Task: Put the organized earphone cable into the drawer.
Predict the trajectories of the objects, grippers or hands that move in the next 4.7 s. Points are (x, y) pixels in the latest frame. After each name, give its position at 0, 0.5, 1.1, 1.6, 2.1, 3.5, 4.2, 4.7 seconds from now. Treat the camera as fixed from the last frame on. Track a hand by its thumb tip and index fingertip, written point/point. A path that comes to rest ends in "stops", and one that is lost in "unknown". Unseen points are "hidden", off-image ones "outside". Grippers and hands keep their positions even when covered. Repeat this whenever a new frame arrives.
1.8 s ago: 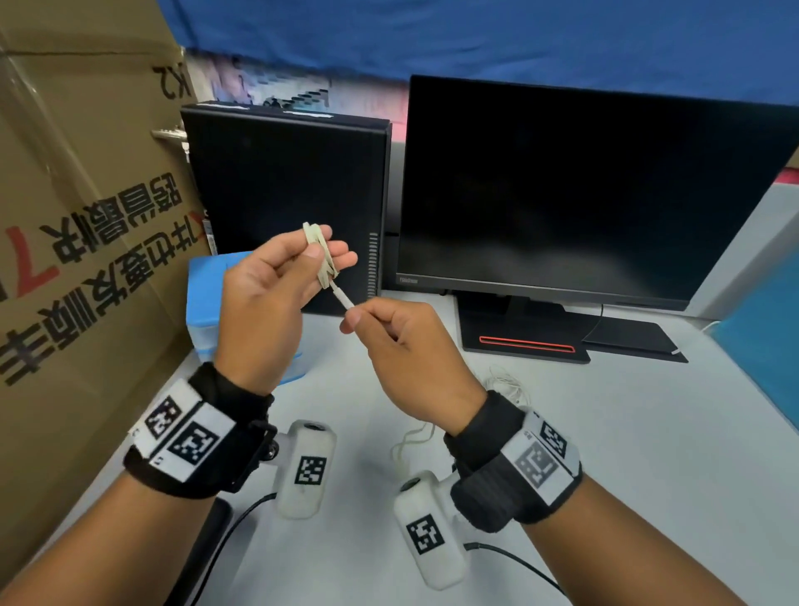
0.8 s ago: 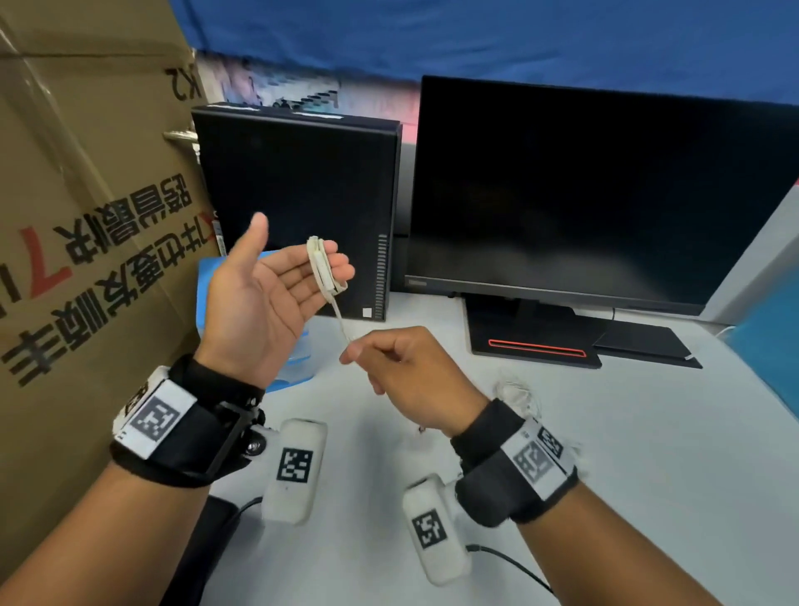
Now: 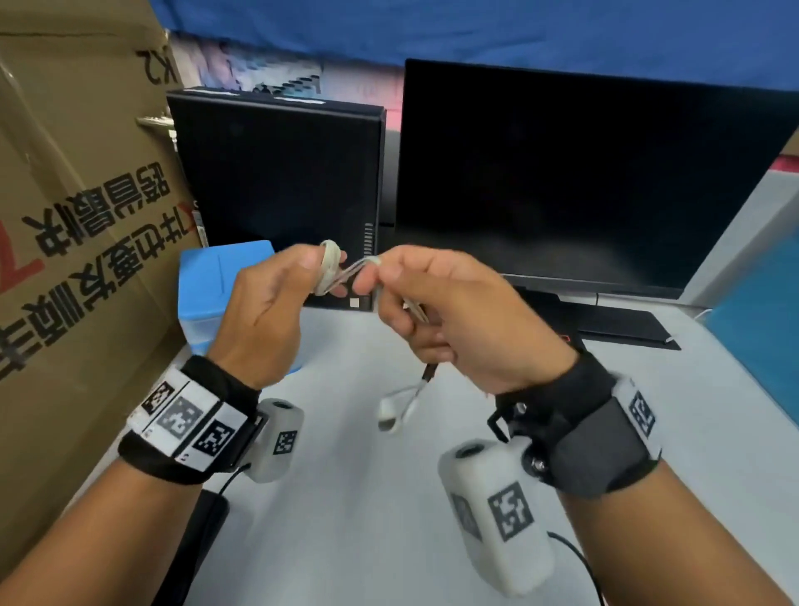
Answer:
white earphone cable: (332, 267) (337, 244) (338, 258) (397, 305) (389, 318) (399, 297) (354, 320) (334, 331)
left hand: (308, 250)/(345, 262) (253, 200)/(360, 225) (325, 248)/(356, 236) (387, 298)/(412, 310) (384, 284)/(410, 320) (403, 317)/(408, 329) (353, 266)/(342, 321) (347, 278)/(347, 310)
right hand: (383, 267)/(360, 297) (385, 287)/(369, 308) (387, 314)/(364, 297) (409, 263)/(414, 260) (411, 285)/(400, 271) (413, 271)/(405, 262) (378, 316)/(368, 295) (365, 317)/(353, 305)

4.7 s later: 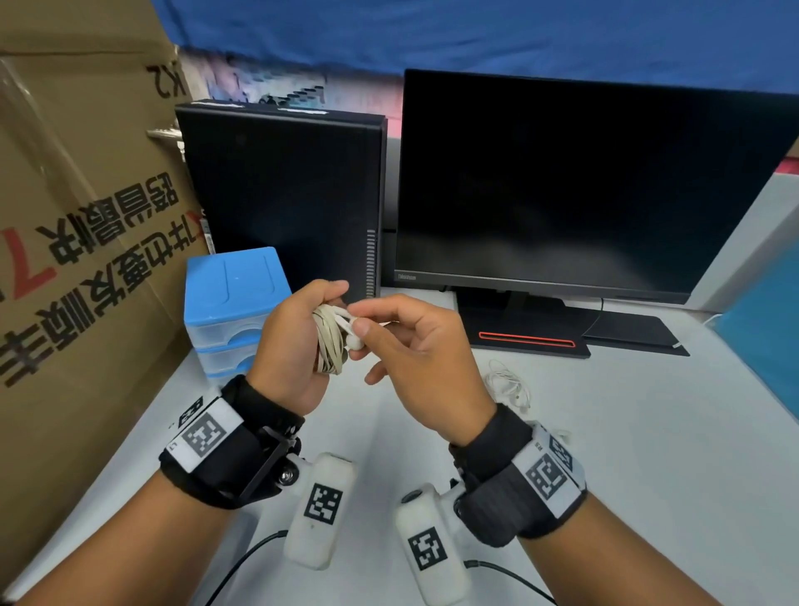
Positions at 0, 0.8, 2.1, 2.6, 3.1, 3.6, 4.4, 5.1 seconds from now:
white earphone cable: (331, 337) (321, 342) (354, 348) (366, 363) (385, 380) (402, 360) (397, 374) (375, 384)
left hand: (344, 285)/(344, 317) (334, 285)/(321, 319) (347, 275)/(355, 324) (357, 291)/(373, 332) (394, 310)/(401, 349) (402, 348)/(425, 328) (402, 360)/(420, 324) (374, 381)/(376, 366)
right hand: (361, 323)/(349, 311) (338, 338)/(324, 326) (360, 347)/(355, 342) (367, 375)/(362, 334) (391, 349)/(397, 356) (400, 363)/(412, 344) (410, 362)/(424, 366) (391, 374)/(394, 371)

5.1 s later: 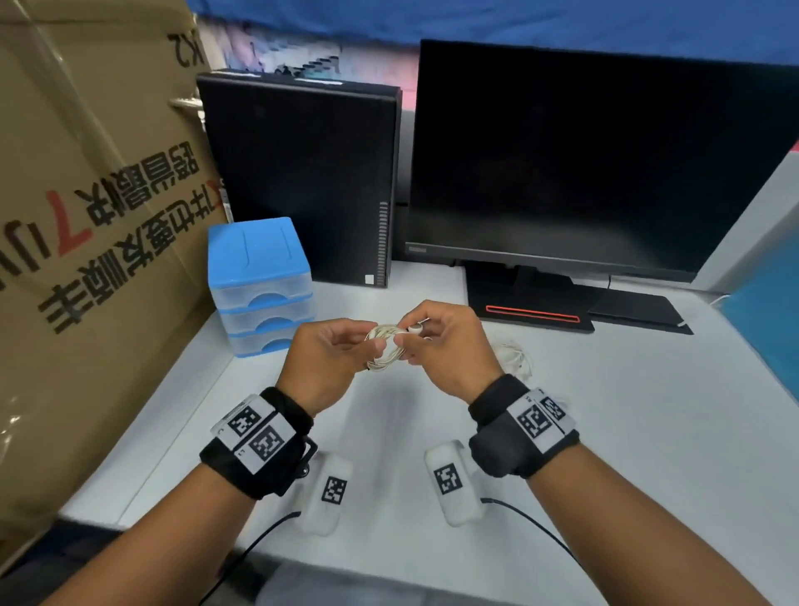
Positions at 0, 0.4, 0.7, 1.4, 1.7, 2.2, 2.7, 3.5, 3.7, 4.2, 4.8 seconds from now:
white earphone cable: (385, 346) (374, 347) (351, 313) (244, 304) (242, 323) (247, 315) hidden hidden hidden hidden hidden
white earphone cable: (548, 416) (548, 416) (548, 416) (548, 416) (548, 416) (548, 416) (548, 416) (526, 426) (522, 421) (356, 304) (249, 349)
translucent plastic drawer: (262, 292) (262, 292) (260, 295) (251, 334) (238, 338) (253, 330) (258, 300) stops
translucent plastic drawer: (267, 317) (267, 317) (267, 317) (267, 317) (267, 317) (267, 317) (267, 317) (261, 343) (260, 344) (255, 351) (238, 359)
left hand: (384, 345)/(386, 331) (295, 312)/(301, 317) (259, 279)/(277, 292) (270, 331)/(290, 342) (262, 331)/(279, 340) (260, 329)/(274, 341) (260, 289)/(274, 314) (275, 324)/(285, 346) (274, 327)/(285, 347) (272, 341)/(284, 361) (276, 352)/(294, 365)
right hand: (399, 339)/(402, 336) (386, 333)/(390, 333) (364, 300)/(367, 300) (260, 286)/(259, 286) (256, 305)/(256, 301) (280, 262)/(288, 273) (448, 271)/(446, 285) (542, 410)/(537, 414) (541, 404)/(538, 408) (371, 281)/(367, 288) (261, 331)/(263, 329)

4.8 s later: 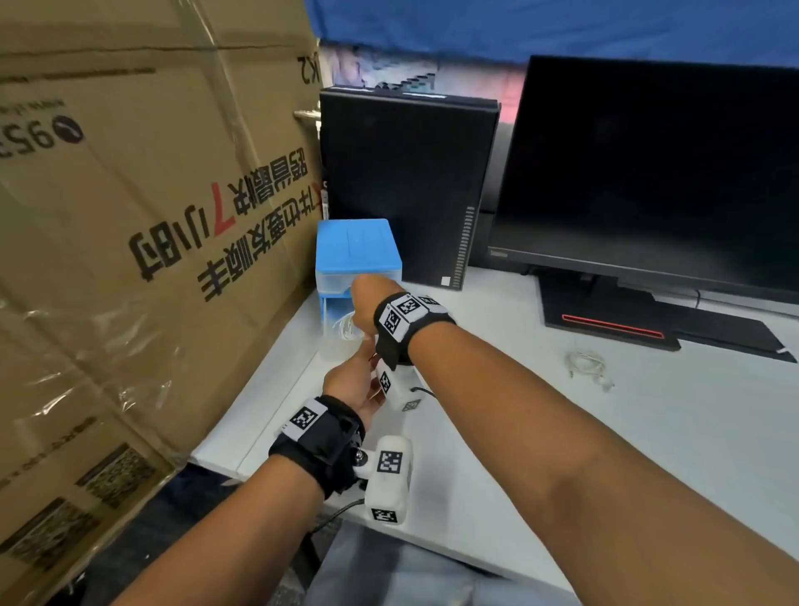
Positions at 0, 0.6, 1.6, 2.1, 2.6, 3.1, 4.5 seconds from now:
white earphone cable: (348, 330) (353, 305) hidden hidden hidden hidden hidden
white earphone cable: (587, 366) hidden (579, 370) (556, 335) (495, 320) (472, 316) (410, 303)
translucent plastic drawer: (346, 335) (356, 318) (355, 307) stops
translucent plastic drawer: (403, 338) (403, 338) (403, 338) (374, 324) (368, 328) (368, 328) (360, 340)
left hand: (376, 334)/(387, 348) (368, 317)/(369, 334) (462, 336)/(461, 343) (371, 321)/(373, 324) (491, 303)/(489, 313) (462, 313)/(459, 303) (361, 334)/(367, 346)
right hand: (360, 315)/(362, 313) (521, 273)/(516, 282) (590, 365)/(591, 360) (559, 327)/(560, 317) (491, 307)/(496, 300) (477, 308)/(474, 292) (410, 284)/(402, 283)

